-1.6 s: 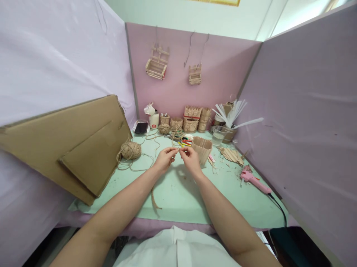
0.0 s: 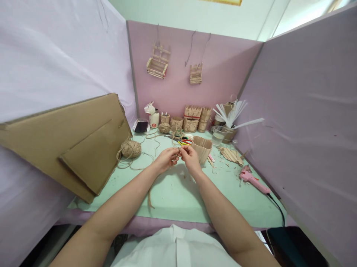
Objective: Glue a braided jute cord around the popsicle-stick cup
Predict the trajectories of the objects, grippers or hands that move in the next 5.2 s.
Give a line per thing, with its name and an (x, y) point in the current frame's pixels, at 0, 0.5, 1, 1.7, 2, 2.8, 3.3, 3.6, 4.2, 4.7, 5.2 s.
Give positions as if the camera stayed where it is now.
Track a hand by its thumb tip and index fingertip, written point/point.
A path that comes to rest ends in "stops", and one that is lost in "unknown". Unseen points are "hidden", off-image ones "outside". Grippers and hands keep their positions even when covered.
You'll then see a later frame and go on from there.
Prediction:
left hand: (180, 150)/(179, 152) (179, 153)/(180, 156) (181, 155)/(181, 159) (183, 153)/(183, 155) (181, 150)/(183, 150) (183, 158)/(184, 160) (184, 154)/(185, 157) (178, 150)/(180, 150) (180, 152)/(182, 153) stops
right hand: (180, 148)/(180, 149) (180, 149)/(180, 151) (186, 146)/(188, 150) (189, 144)/(189, 146) (188, 144)/(187, 147) (187, 145)/(187, 150) (184, 146)/(182, 152) (181, 150)/(180, 148) (181, 152)/(181, 153) (180, 151)/(179, 153) (182, 148)/(181, 150)

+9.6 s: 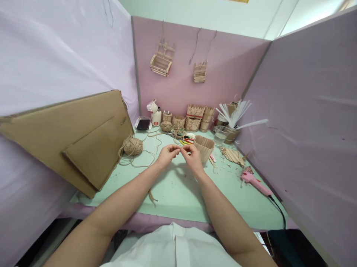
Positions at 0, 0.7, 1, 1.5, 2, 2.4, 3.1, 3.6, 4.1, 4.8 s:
braided jute cord: (180, 149) (188, 155) (187, 154) (185, 150) (183, 151) (182, 151) (185, 152) (188, 153) (181, 149) (181, 149)
left hand: (182, 150)/(181, 150) (188, 157)/(186, 163) (187, 156)/(186, 161) (184, 151)/(185, 154) (183, 152)/(185, 155) (182, 153)/(183, 155) (185, 153)/(185, 155) (187, 157)/(188, 158) (181, 148)/(181, 149) (180, 150)/(182, 151)
right hand: (182, 149)/(182, 150) (194, 145)/(194, 149) (192, 144)/(193, 147) (189, 143)/(188, 148) (184, 146)/(182, 149) (183, 147)/(183, 151) (187, 145)/(188, 149) (190, 145)/(190, 148) (183, 148)/(182, 150) (183, 149)/(181, 150)

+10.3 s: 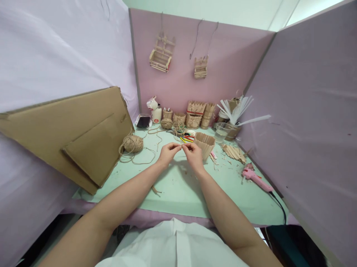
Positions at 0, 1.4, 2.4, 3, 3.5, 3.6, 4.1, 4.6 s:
braided jute cord: (182, 146) (187, 151) (184, 149) (186, 151) (187, 152) (186, 151) (180, 147) (182, 146)
left hand: (182, 147)/(181, 147) (187, 153)/(187, 158) (184, 149)/(186, 152) (185, 152)/(188, 155) (187, 152)/(189, 156) (185, 150)/(187, 153) (180, 146)/(182, 149) (181, 149)/(183, 152)
right hand: (183, 145)/(182, 146) (193, 141)/(194, 145) (187, 141)/(184, 146) (189, 141)/(189, 146) (189, 141)/(189, 146) (189, 141)/(188, 146) (183, 147)/(181, 147) (184, 145)/(184, 146)

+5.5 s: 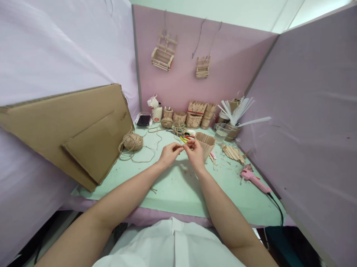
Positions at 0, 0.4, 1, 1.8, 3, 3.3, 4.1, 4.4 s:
right hand: (184, 144)/(187, 143) (184, 145)/(186, 143) (183, 145)/(186, 144) (184, 145)/(185, 146) (182, 147)/(181, 148) (184, 144)/(184, 147) (193, 140)/(193, 143) (194, 137)/(190, 143)

